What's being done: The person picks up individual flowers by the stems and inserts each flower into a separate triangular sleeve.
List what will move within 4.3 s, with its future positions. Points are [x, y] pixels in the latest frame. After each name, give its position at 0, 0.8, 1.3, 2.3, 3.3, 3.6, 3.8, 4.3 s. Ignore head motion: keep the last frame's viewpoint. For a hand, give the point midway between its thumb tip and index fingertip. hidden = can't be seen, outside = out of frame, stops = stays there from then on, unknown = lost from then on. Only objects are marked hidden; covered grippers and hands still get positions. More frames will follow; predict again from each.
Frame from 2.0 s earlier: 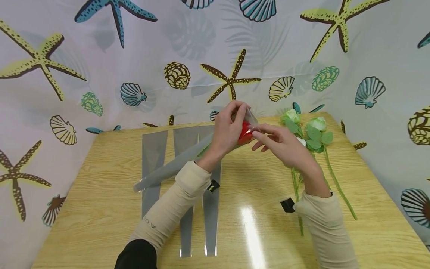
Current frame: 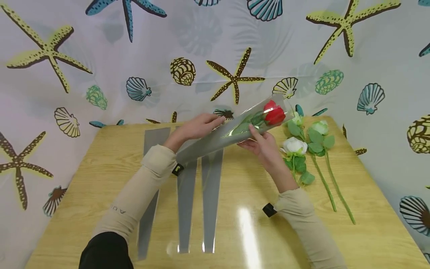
red rose: [272, 114] [266, 107] [254, 121] [247, 120] stops
gray triangular plastic sleeve: [225, 135] [248, 162] [259, 174] [256, 177] stops
gray triangular plastic sleeve: [212, 183] [212, 183] [212, 183] [212, 183] [217, 183] [227, 157] [227, 154] [222, 152]
left hand: [225, 124] [246, 157] [253, 167] [218, 143] [242, 138] [238, 126] stops
right hand: [247, 126] [261, 130] [259, 140] [257, 130] [244, 132] [252, 125] [255, 123] [258, 120]

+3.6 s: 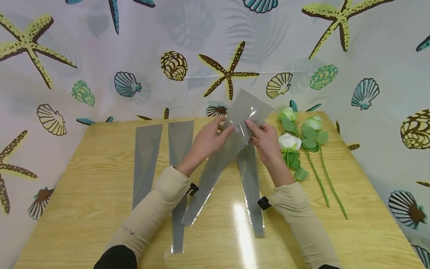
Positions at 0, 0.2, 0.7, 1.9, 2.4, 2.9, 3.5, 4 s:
gray triangular plastic sleeve: [219, 158] [219, 155] [214, 153] [212, 149] [212, 155] [206, 165] [189, 163] [187, 163]
left hand: [232, 123] [233, 126] [231, 126] [241, 122] [245, 128] [246, 130] [242, 146] [240, 148]
right hand: [246, 122] [249, 120] [252, 117] [251, 119] [243, 126] [247, 129] [245, 140] [243, 140]

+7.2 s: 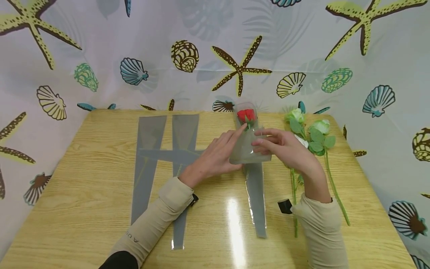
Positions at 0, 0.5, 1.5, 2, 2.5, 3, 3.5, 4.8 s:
white rose: [302, 142] [302, 142] [302, 142] [302, 142] [302, 142] [302, 142] [293, 144] [292, 127]
right hand: [256, 137] [256, 139] [253, 137] [257, 133] [278, 129] [297, 160] [290, 161] [286, 144]

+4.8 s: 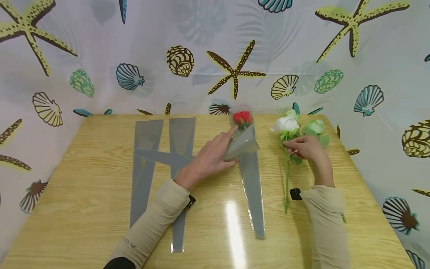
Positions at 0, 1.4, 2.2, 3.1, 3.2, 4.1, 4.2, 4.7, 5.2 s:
gray triangular plastic sleeve: [185, 161] [187, 158] [180, 158] [204, 175] [204, 174] [203, 179] [201, 182] [178, 159] [190, 149]
white rose: [287, 127] [278, 133] stops
left hand: [238, 144] [242, 147] [238, 149] [237, 149] [237, 148] [238, 152] [238, 153] [242, 143] [239, 149]
right hand: [282, 144] [249, 140] [243, 152] [237, 151] [236, 150] [235, 153] [233, 155] [239, 150] [246, 144]

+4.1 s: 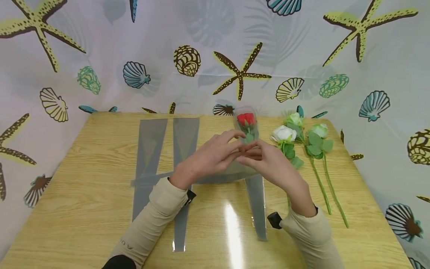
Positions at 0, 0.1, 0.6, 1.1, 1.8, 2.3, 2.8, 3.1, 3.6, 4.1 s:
gray triangular plastic sleeve: [207, 179] [205, 182] [182, 158] [194, 149] [192, 153] stops
white rose: [284, 136] [284, 136] [284, 136] [284, 136] [284, 136] [284, 136] [284, 136] [284, 136] [284, 137] [291, 122]
left hand: [242, 153] [243, 154] [246, 144] [244, 150] stops
right hand: [240, 154] [237, 156] [243, 151] [251, 145] [256, 140] [266, 138] [286, 133] [286, 145] [281, 153] [287, 142]

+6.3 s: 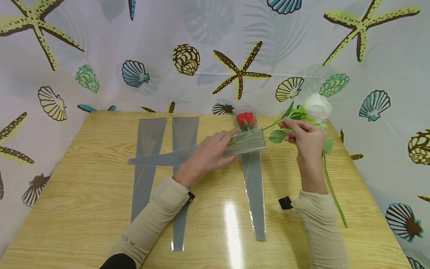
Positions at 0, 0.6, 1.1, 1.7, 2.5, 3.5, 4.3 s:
white rose: [314, 110] [299, 112] [290, 115] [285, 118] [277, 120] [280, 114] [270, 123]
left hand: [237, 142] [237, 141] [236, 140] [235, 138] [234, 138] [233, 132] [236, 138]
right hand: [282, 119] [270, 123] [263, 126] [258, 130] [253, 132] [293, 118] [275, 118]

